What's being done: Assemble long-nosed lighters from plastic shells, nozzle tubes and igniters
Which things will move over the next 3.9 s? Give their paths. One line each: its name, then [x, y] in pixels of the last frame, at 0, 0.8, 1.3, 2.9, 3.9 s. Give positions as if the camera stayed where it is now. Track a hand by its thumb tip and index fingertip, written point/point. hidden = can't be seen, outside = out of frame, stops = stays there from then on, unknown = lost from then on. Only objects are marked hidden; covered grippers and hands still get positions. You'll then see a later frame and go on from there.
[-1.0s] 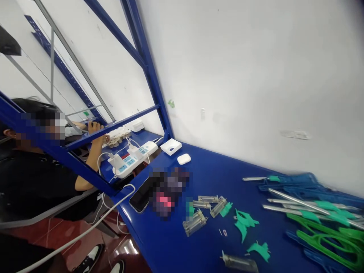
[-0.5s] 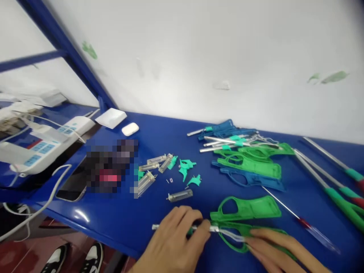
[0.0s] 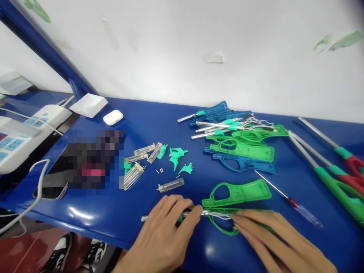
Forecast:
left hand: [180, 217]/[201, 207] [178, 215]/[202, 207] [178, 214]/[203, 207] [183, 211]/[203, 210] [194, 215]/[204, 211]
right hand: [257, 238]/[234, 222] [251, 233]/[231, 222] [252, 233]/[232, 221] unknown

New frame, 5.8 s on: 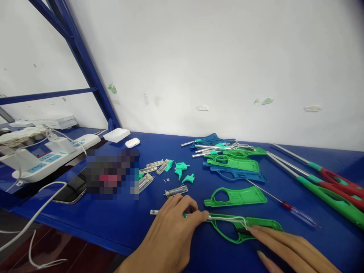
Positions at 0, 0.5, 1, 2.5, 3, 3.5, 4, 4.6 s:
green lighter shell half: hidden hidden [245, 227] [246, 235] [246, 236] [247, 236] stops
left hand: [189, 219]/[212, 215] [191, 217]/[209, 216] [195, 218]/[211, 211] [227, 234]/[239, 242] [240, 248]/[245, 244] [238, 254]/[245, 246] [215, 233]/[228, 236] [211, 232]/[223, 231]

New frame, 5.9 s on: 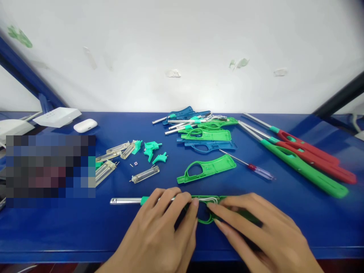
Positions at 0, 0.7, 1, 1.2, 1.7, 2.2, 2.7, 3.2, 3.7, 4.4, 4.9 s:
metal nozzle tube with teal collar and wires: [155, 200] [159, 195] [158, 195] [158, 195] [158, 194] [159, 192] [160, 190] stops
left hand: [189, 220]/[200, 207] [208, 221]/[211, 196] [190, 217]/[200, 202] [192, 218]/[199, 203] [192, 217]/[199, 202] [192, 220]/[199, 201] [191, 219]/[200, 200] [188, 218]/[199, 199] [188, 220]/[199, 202] [187, 214]/[200, 198] [189, 220]/[200, 202]
right hand: [226, 221]/[211, 209] [224, 222]/[208, 205] [227, 222]/[208, 205] [228, 221]/[209, 205] [229, 221]/[209, 205] [232, 222]/[208, 203] [229, 220]/[209, 201] [229, 217]/[208, 205] [237, 220]/[210, 203] [241, 217]/[210, 202] [239, 220]/[208, 202]

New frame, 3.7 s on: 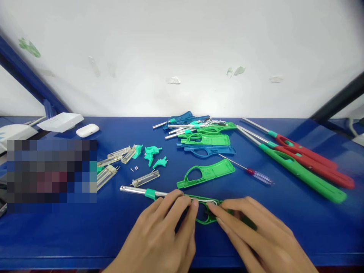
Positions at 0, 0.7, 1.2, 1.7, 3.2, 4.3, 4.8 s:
right hand: [236, 224]/[209, 208] [240, 222]/[210, 206] [238, 225]/[208, 207] [237, 225]/[208, 207] [232, 224]/[208, 203] [256, 224]/[217, 207] [239, 216]/[216, 201]

